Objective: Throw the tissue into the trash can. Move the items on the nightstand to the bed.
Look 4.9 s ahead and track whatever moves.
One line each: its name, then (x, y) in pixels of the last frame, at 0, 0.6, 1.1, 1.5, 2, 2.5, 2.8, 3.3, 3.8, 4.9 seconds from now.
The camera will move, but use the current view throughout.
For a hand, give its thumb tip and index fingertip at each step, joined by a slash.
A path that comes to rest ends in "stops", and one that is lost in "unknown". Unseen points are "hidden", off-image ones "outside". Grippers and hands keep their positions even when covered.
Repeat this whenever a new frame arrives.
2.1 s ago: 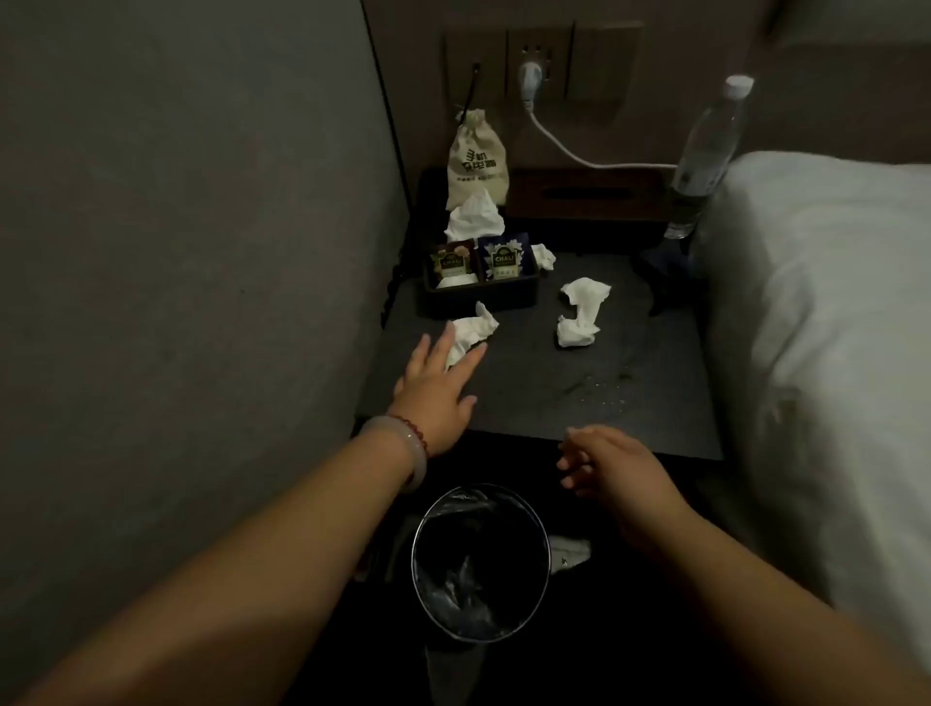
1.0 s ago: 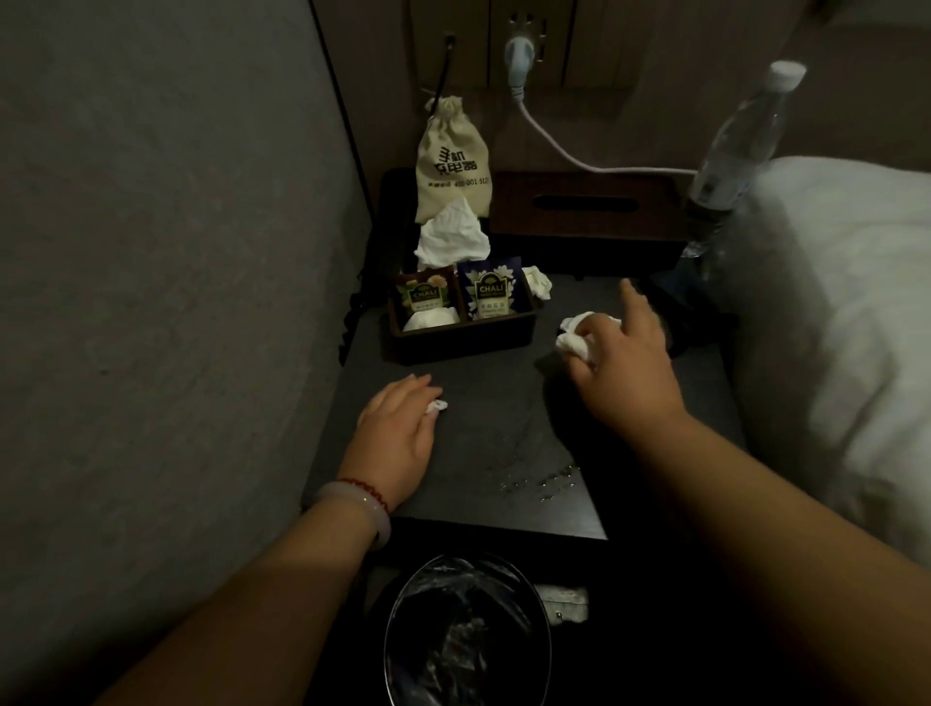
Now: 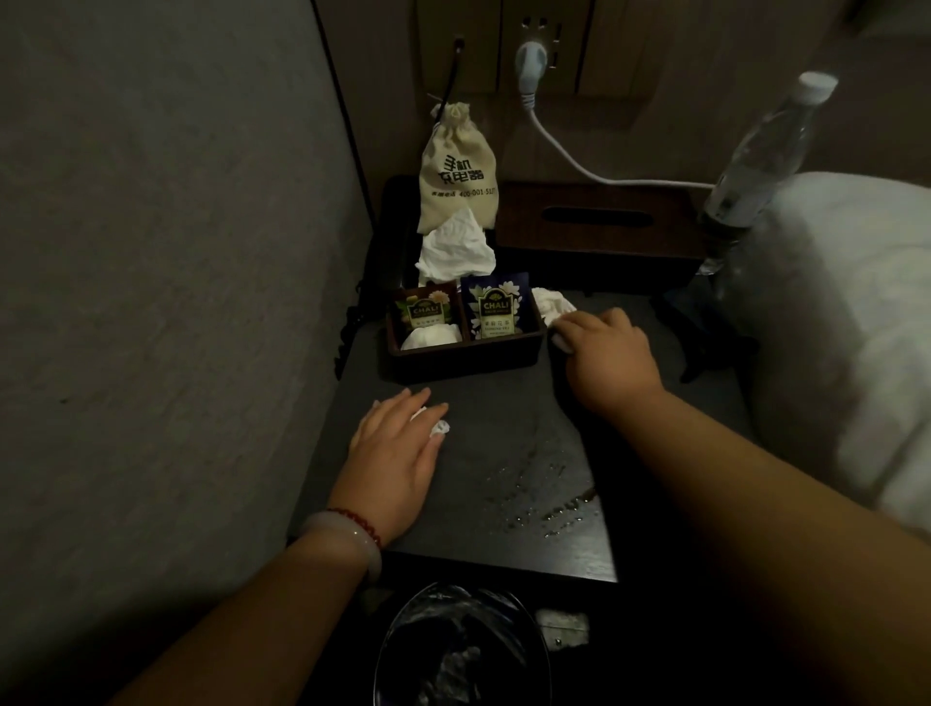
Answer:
crumpled white tissue: (438, 425) (436, 428) (413, 433) (429, 614) (436, 673) stops
crumpled white tissue: (560, 338) (562, 359) (599, 492) (485, 705) outside outside hidden hidden hidden hidden
small crumpled white tissue: (550, 304) (563, 332) (597, 434) hidden hidden hidden hidden hidden hidden hidden
crumpled white tissue: (431, 336) (431, 336) (431, 336) (431, 336) (431, 336) (431, 336) (431, 336) (431, 336) (443, 312) hidden
large crumpled white tissue: (455, 249) (455, 249) (455, 249) (455, 249) (455, 249) (455, 249) (455, 249) (455, 249) (455, 249) (483, 211)
left hand: (440, 430)/(442, 405) (434, 430)/(439, 409) (405, 437)/(418, 428) (415, 679)/(422, 610) (437, 691)/(455, 655) (364, 491)/(384, 461) (353, 378)/(368, 357) (436, 327)/(435, 317) (431, 302)/(428, 304) (445, 219)/(479, 186)
right hand: (563, 338)/(551, 315) (561, 357)/(554, 316) (615, 439)/(584, 428) (512, 702)/(469, 680) (510, 696)/(495, 664) (561, 534)/(554, 496) (539, 391)/(560, 354) (547, 378)/(570, 350) stops

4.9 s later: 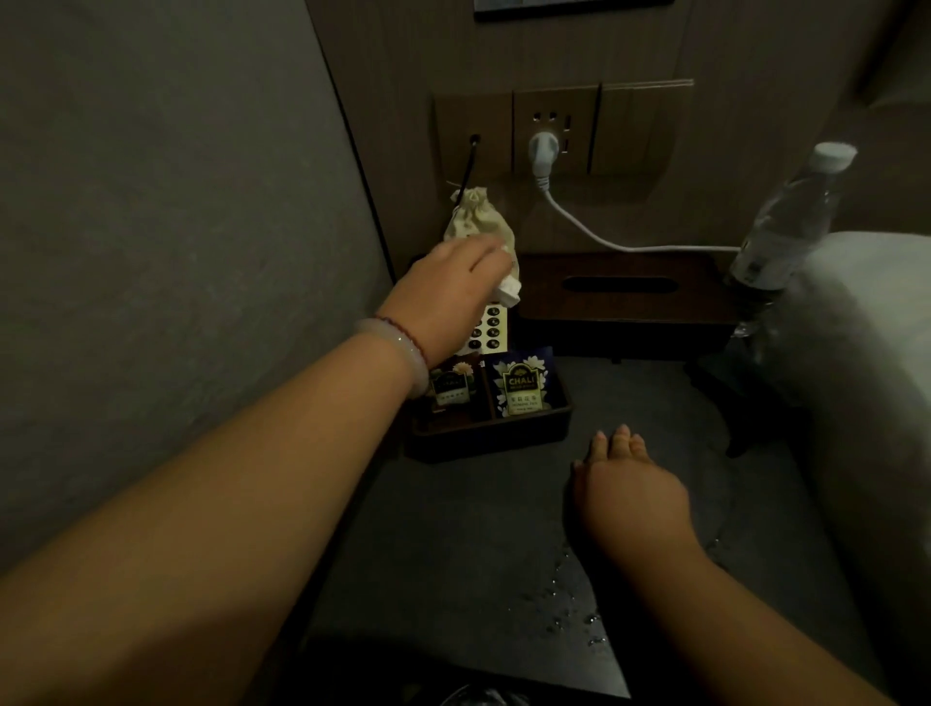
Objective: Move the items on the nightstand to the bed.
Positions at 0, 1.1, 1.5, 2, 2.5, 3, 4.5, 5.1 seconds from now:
large crumpled white tissue: (506, 290) outside outside outside outside outside hidden hidden
dark tray with tea packets: (490, 406) (490, 406) (490, 406) (490, 406) (504, 432) (630, 559) outside outside
left hand: (469, 299)/(501, 268) outside outside (465, 518)/(454, 439) (464, 454)/(460, 434) (581, 603)/(581, 580) (635, 472)/(615, 417) (633, 470)/(613, 418)
right hand: (580, 457)/(603, 421) outside/(669, 675) outside/(672, 644) outside/(664, 644) (667, 687)/(668, 616) (677, 575)/(743, 469) outside (828, 263)/(907, 203)

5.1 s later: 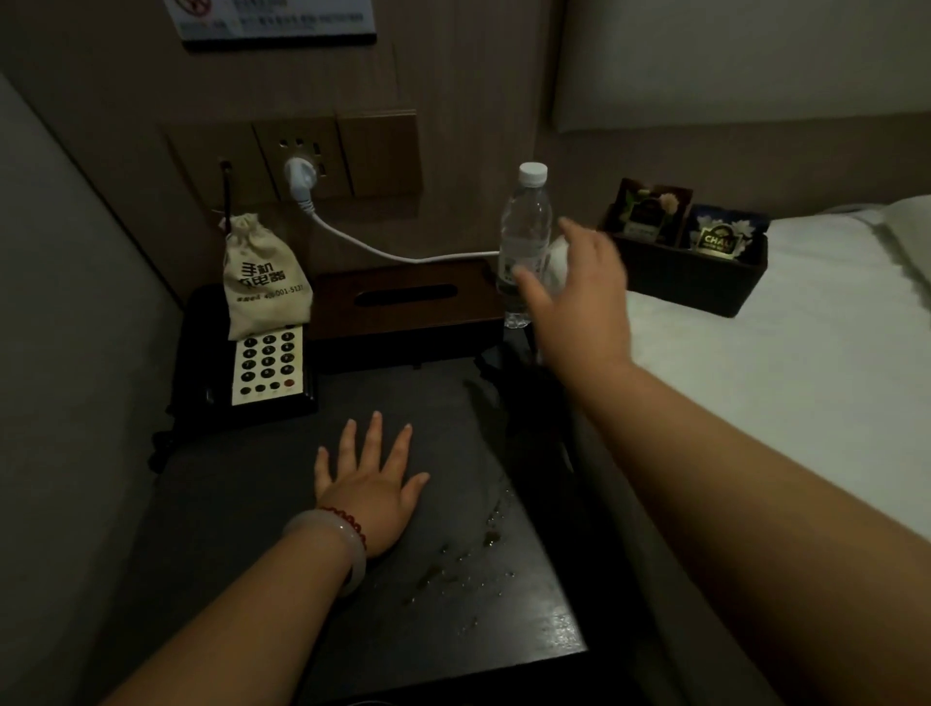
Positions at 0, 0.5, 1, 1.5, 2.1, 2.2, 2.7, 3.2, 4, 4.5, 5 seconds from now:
clear plastic water bottle: (524, 242) (519, 230) (547, 236) (675, 193) (701, 314) (698, 314) (704, 298) (702, 286) (706, 293) (685, 278) (685, 278)
right hand: (518, 264)/(565, 211) (488, 229)/(559, 194) (521, 232)/(578, 197) (635, 228)/(749, 129) (636, 318)/(615, 241) (624, 319)/(618, 238) (614, 296)/(626, 226) (632, 298)/(660, 228) (610, 298)/(653, 215) (427, 365)/(420, 284) (421, 354)/(438, 294)

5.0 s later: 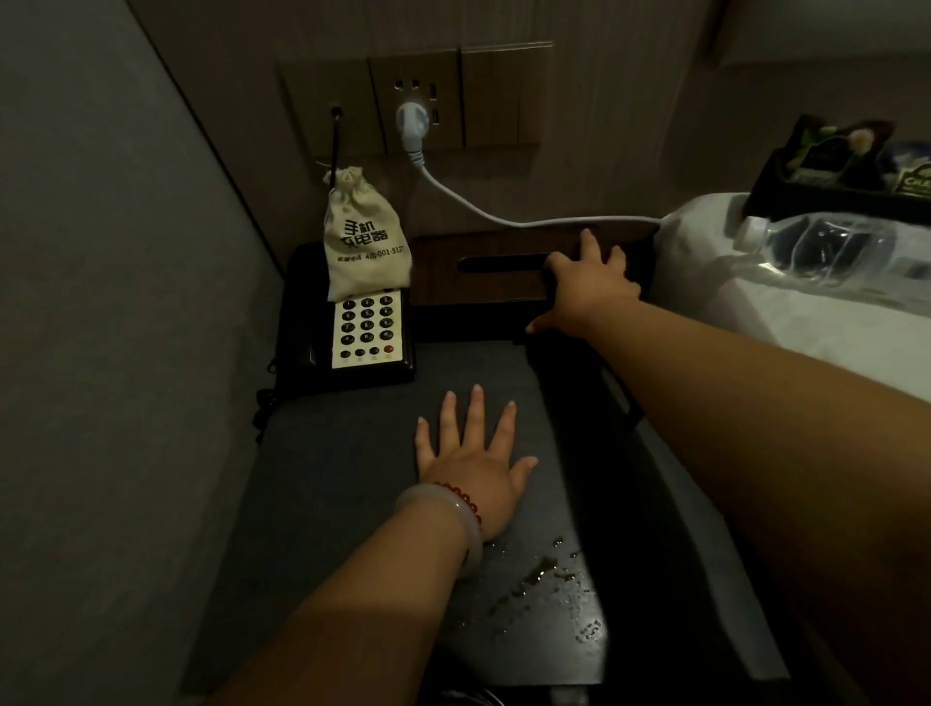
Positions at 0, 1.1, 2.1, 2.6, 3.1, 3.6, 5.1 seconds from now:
brown rectangular tissue box: (516, 278) (921, 305) (868, 327) (828, 325) stops
beige drawstring pouch: (364, 239) (364, 239) (364, 239) (364, 239) (364, 239) (377, 235) outside
left hand: (528, 451)/(509, 397) (534, 451)/(514, 397) (532, 453)/(511, 400) (519, 449)/(508, 396) (356, 313)/(328, 270) (382, 258)/(344, 225) (451, 481)/(423, 426)
right hand: (527, 327)/(546, 261) outside outside (593, 470)/(590, 439) (516, 460)/(526, 424) (521, 463)/(529, 421) outside

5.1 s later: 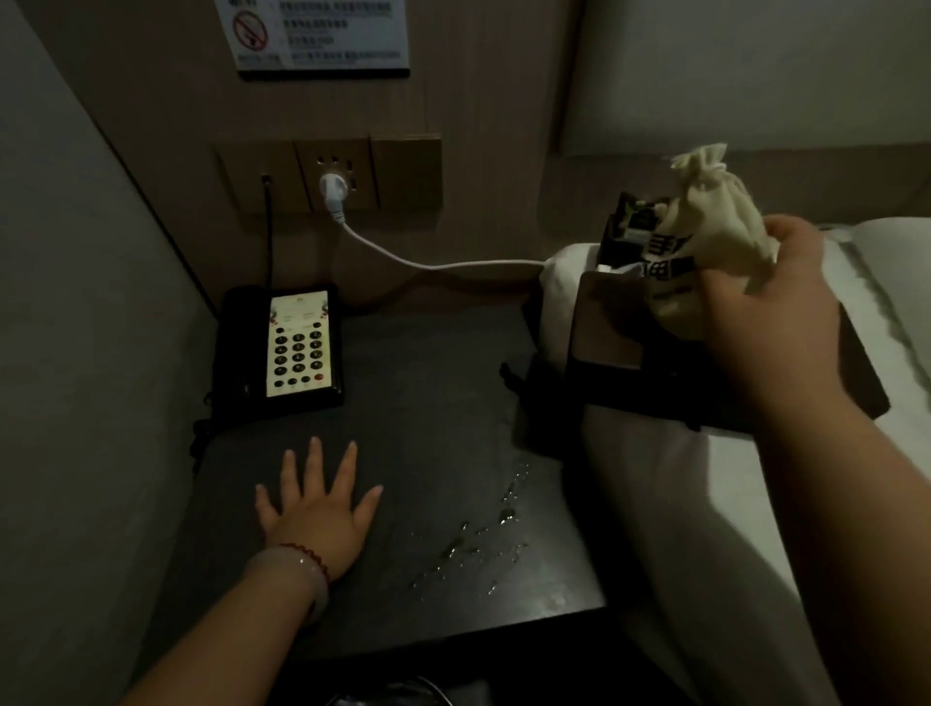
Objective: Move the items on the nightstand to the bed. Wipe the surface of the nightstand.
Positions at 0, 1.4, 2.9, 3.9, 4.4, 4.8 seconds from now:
beige drawstring pouch: (706, 245) (700, 283) stops
black telephone with cream keypad: (279, 348) (279, 348) (279, 352) (432, 597) (619, 621) (768, 609)
left hand: (377, 481)/(352, 438) (376, 487)/(351, 440) (282, 387)/(260, 339) (406, 679)/(396, 563) (533, 588)/(417, 465) (742, 633)/(675, 467)
right hand: (715, 262)/(744, 216) (421, 433)/(431, 368) (301, 358)/(325, 326) (548, 541)/(544, 485) (724, 529)/(692, 499) (836, 492)/(808, 477)

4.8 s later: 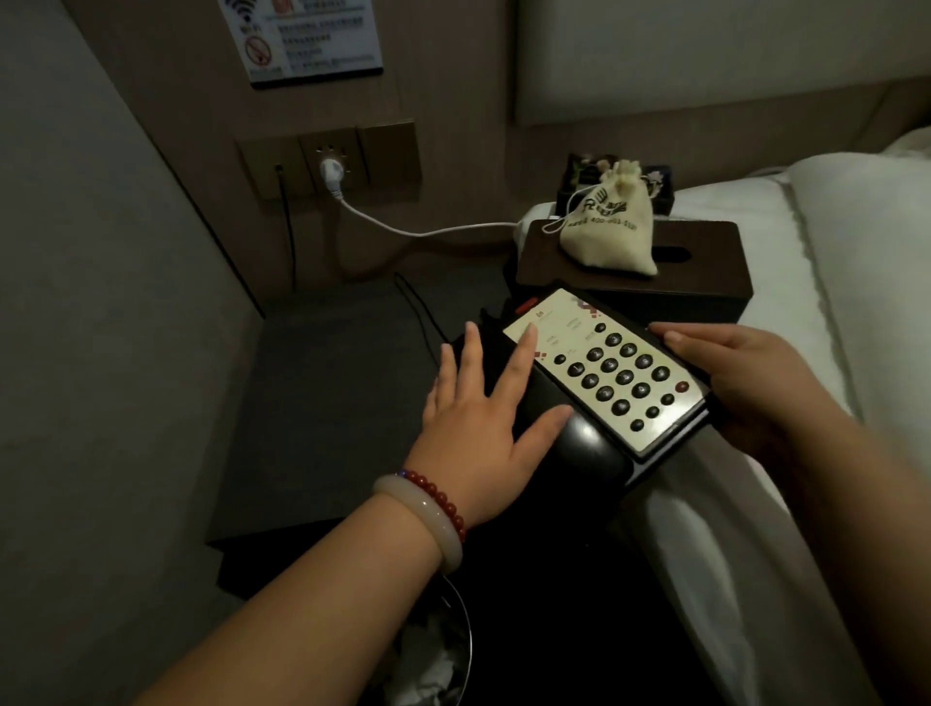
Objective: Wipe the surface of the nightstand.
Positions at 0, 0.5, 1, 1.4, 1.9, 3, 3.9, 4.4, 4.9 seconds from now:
black telephone with cream keypad: (585, 390) (625, 383) (646, 387) (651, 401) (673, 379) (673, 369) (683, 360) (693, 360) (693, 360)
left hand: (573, 409)/(535, 317) (548, 415)/(596, 355) (576, 425)/(624, 375) (591, 460)/(655, 395) (648, 422)/(689, 352) (650, 386)/(625, 319) (616, 367)/(592, 316) (341, 415)/(326, 382) (331, 416)/(320, 386)
right hand: (666, 340)/(647, 332) (697, 328)/(674, 324) (713, 330)/(695, 323) (670, 346)/(687, 337) (714, 357)/(729, 349) (717, 354)/(762, 319) (722, 335)/(771, 307) (445, 471)/(452, 433) (410, 413)/(434, 370)

